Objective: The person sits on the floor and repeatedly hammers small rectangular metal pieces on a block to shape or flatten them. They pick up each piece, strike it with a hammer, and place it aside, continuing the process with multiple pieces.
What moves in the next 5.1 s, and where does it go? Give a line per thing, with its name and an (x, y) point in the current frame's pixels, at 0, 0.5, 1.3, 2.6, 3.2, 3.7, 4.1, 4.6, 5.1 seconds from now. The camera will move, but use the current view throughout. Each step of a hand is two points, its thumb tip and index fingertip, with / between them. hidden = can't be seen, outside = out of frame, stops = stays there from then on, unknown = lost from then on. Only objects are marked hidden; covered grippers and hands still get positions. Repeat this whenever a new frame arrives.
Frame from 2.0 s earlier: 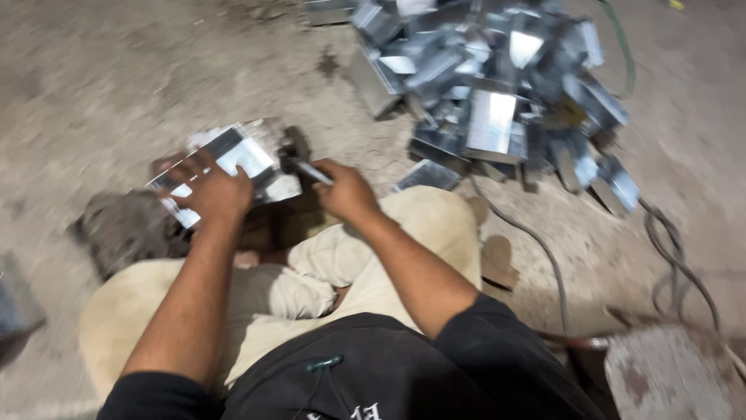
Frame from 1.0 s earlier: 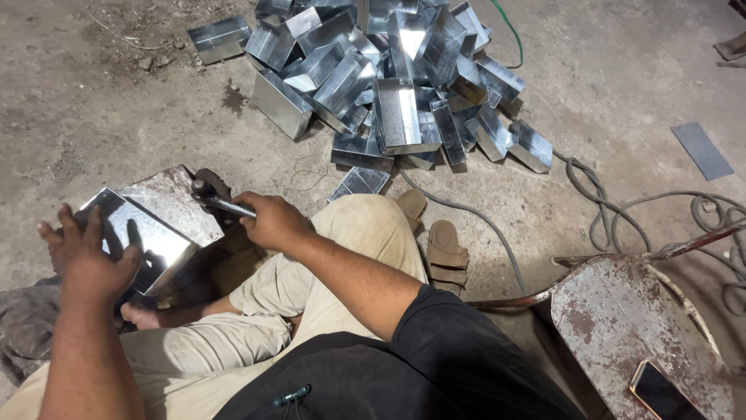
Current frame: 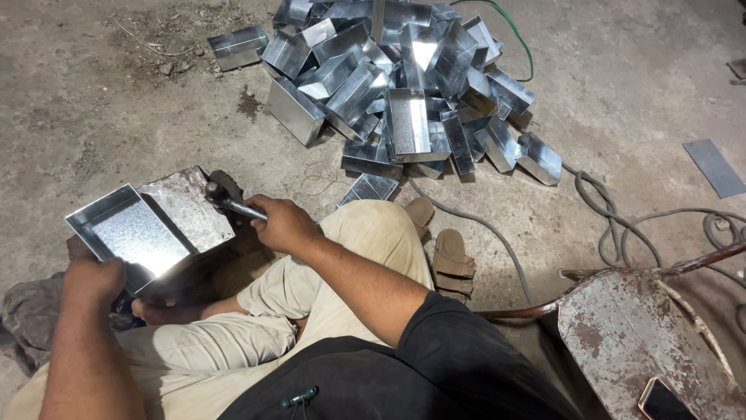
ball-peen hammer: (241, 208) (243, 207) (271, 209) (260, 221) (224, 211) (235, 206) (239, 221) (243, 228) (248, 236)
rectangular sheet-metal tray: (129, 237) (136, 232) (166, 215) (170, 214) (170, 256) (171, 256) (127, 214) (184, 226) (300, 72)
left hand: (113, 263)/(95, 247) (132, 236)/(120, 242) (146, 223)/(128, 224) (146, 224)/(143, 224) (155, 264)/(142, 263) (152, 260)/(140, 258) (101, 225)/(108, 230) (154, 238)/(163, 241) (173, 217)/(190, 210)
right hand: (253, 224)/(246, 203) (256, 223)/(249, 202) (274, 223)/(269, 200) (263, 230)/(263, 216) (238, 220)/(227, 199) (242, 218)/(235, 198) (245, 233)/(241, 213) (219, 290)/(204, 243) (318, 121)/(311, 111)

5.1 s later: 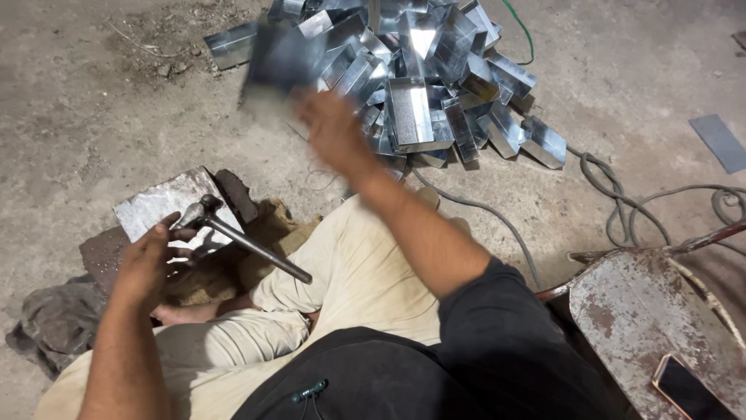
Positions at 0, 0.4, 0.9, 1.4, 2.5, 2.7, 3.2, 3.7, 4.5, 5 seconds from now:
ball-peen hammer: (242, 238) (242, 238) (251, 237) (254, 226) (259, 198) (242, 223) (199, 184) (201, 176) (231, 210) (361, 139)
rectangular sheet-metal tray: outside outside outside outside (79, 244) (73, 245) (84, 253) (89, 259) (100, 255) (103, 282)
left hand: (164, 224)/(182, 216) (162, 229)/(161, 219) outside outside (155, 260)/(110, 218) (167, 256)/(103, 199) (165, 275)/(124, 209) (170, 275)/(130, 211) (168, 274)/(120, 216) (144, 251)/(127, 252)
right hand: (302, 121)/(295, 111) (248, 195)/(240, 166) (253, 236)/(252, 214) (257, 229)/(251, 208) (269, 220)/(262, 190) (263, 237)/(247, 210) (226, 209)/(209, 190) (228, 201)/(215, 181) (255, 228)/(243, 205) (286, 186)/(292, 165)

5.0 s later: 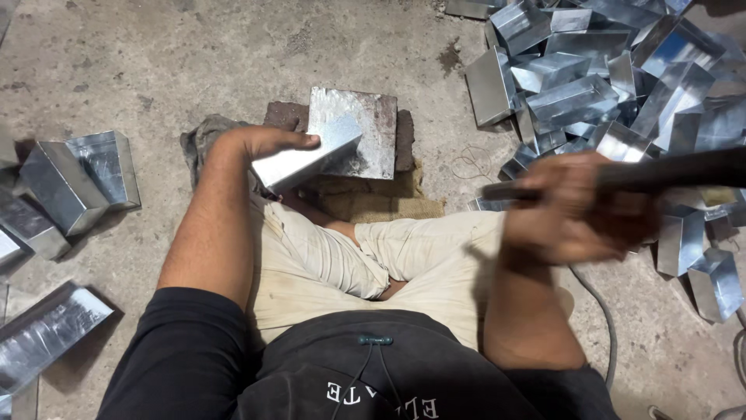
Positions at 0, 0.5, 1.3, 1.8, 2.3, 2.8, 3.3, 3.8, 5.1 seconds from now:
ball-peen hammer: (641, 175) (471, 141) (413, 166) (401, 179) (391, 179) (423, 154) (411, 69) (597, 21) (361, 76)
rectangular sheet-metal tray: (307, 155) (304, 151) (318, 136) (312, 122) (306, 89) (329, 116) (351, 121) (355, 120) (344, 116)
left hand: (318, 141)/(295, 131) (313, 141)/(292, 123) (328, 139)/(294, 92) (291, 105)/(288, 94) (290, 102)/(286, 74) (316, 120)/(307, 114) (326, 128)/(311, 99) (330, 128)/(316, 100) (323, 125)/(309, 97)
right hand: (503, 167)/(533, 155) (453, 180)/(470, 159) (413, 188)/(420, 161) (397, 194)/(403, 167) (384, 209)/(384, 192) (421, 201)/(436, 169) (405, 155)/(415, 110) (474, 124)/(511, 89) (398, 144)/(400, 96)

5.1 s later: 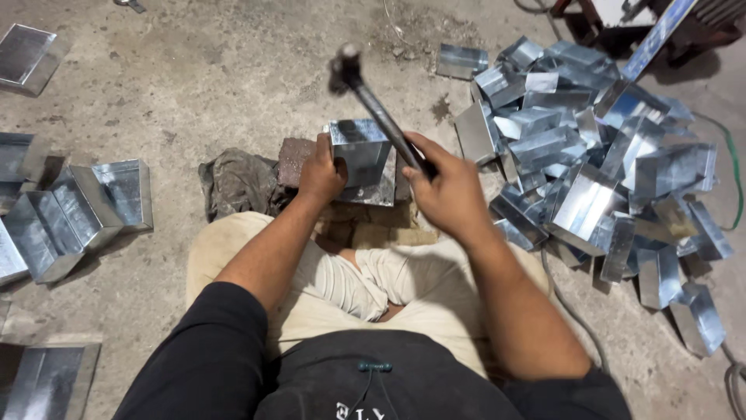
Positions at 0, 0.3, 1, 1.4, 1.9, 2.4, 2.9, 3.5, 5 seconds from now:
ball-peen hammer: (382, 117) (456, 172) (390, 169) (387, 176) (406, 181) (409, 184) (466, 151) (418, 176) (394, 197)
rectangular sheet-metal tray: (358, 152) (342, 189) (315, 158) (317, 159) (319, 154) (312, 165) (340, 134) (345, 134) (303, 172)
left hand: (339, 159)/(328, 134) (334, 165)/(337, 158) (330, 166)/(345, 132) (330, 167)/(346, 133) (348, 164)/(348, 136) (318, 217)/(343, 146) (357, 169)/(324, 106) (351, 176)/(323, 111) (307, 159)/(293, 166)
right hand: (412, 173)/(415, 133) (430, 182)/(439, 168) (393, 194)/(395, 172) (393, 192)/(399, 171) (407, 205)/(414, 185) (408, 205)/(414, 187) (458, 178)/(473, 151) (417, 198)/(423, 173) (396, 214)/(393, 188)

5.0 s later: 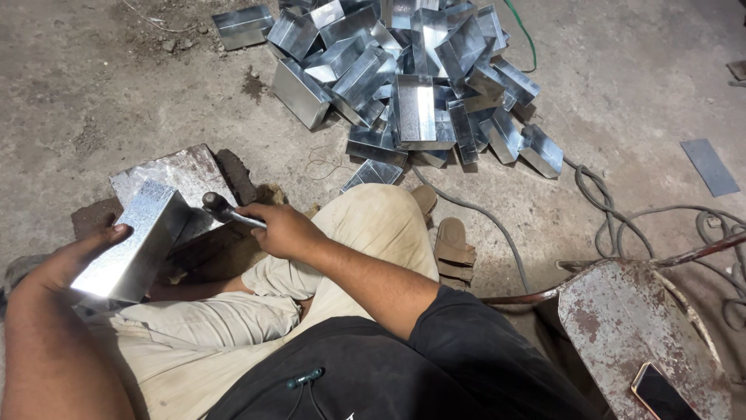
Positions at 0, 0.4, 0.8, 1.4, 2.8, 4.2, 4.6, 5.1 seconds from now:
ball-peen hammer: (244, 218) (245, 219) (264, 205) (229, 188) (255, 202) (269, 192) (276, 186) (298, 117)
rectangular sheet-metal tray: (134, 243) (135, 245) (146, 241) (159, 238) (153, 226) (156, 227) (179, 234) (140, 214)
left hand: (124, 229)/(122, 241) (130, 231)/(123, 239) (138, 227)/(135, 234) (146, 229)/(136, 216) (178, 211)/(122, 191) (163, 259)/(151, 199) (150, 220)/(157, 204) (148, 208)/(157, 197)
right hand: (255, 234)/(237, 209) (256, 235)/(239, 210) (264, 219)/(256, 192) (240, 201)/(227, 176) (267, 217)/(257, 191) (270, 202)/(271, 185) (274, 198)/(277, 180) (293, 158)/(299, 131)

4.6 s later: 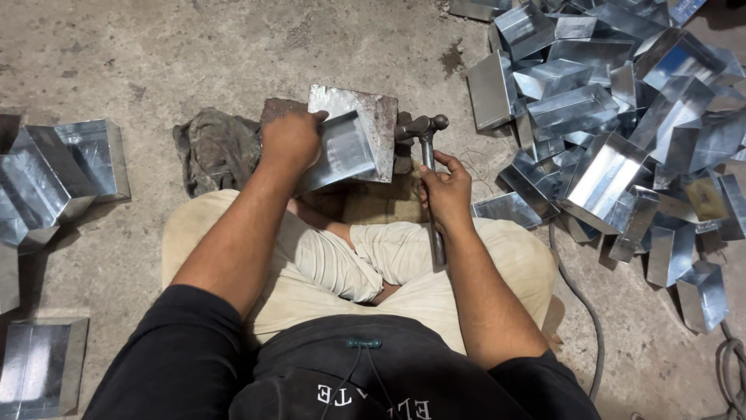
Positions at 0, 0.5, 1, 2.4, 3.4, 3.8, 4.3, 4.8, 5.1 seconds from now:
ball-peen hammer: (428, 159) (530, 115) (463, 124) (409, 150) (393, 169) (510, 152) (398, 154) (446, 150) (401, 161)
rectangular sheet-metal tray: (329, 155) (318, 124) (312, 122) (311, 127) (321, 136) (313, 161) (295, 158) (317, 130) (317, 131)
left hand: (316, 132)/(326, 121) (326, 122)/(337, 117) (325, 118)/(333, 116) (317, 162)/(304, 99) (322, 178)/(326, 105) (318, 171)/(304, 118) (308, 151)/(289, 121) (314, 172)/(318, 96) (316, 175)/(318, 98)
right hand: (421, 168)/(431, 153) (496, 151)/(521, 129) (449, 152)/(462, 125) (399, 163)/(410, 132) (399, 185)/(398, 157) (486, 178)/(506, 164) (405, 171)/(413, 142) (440, 174)/(456, 150) (407, 177)/(411, 149)

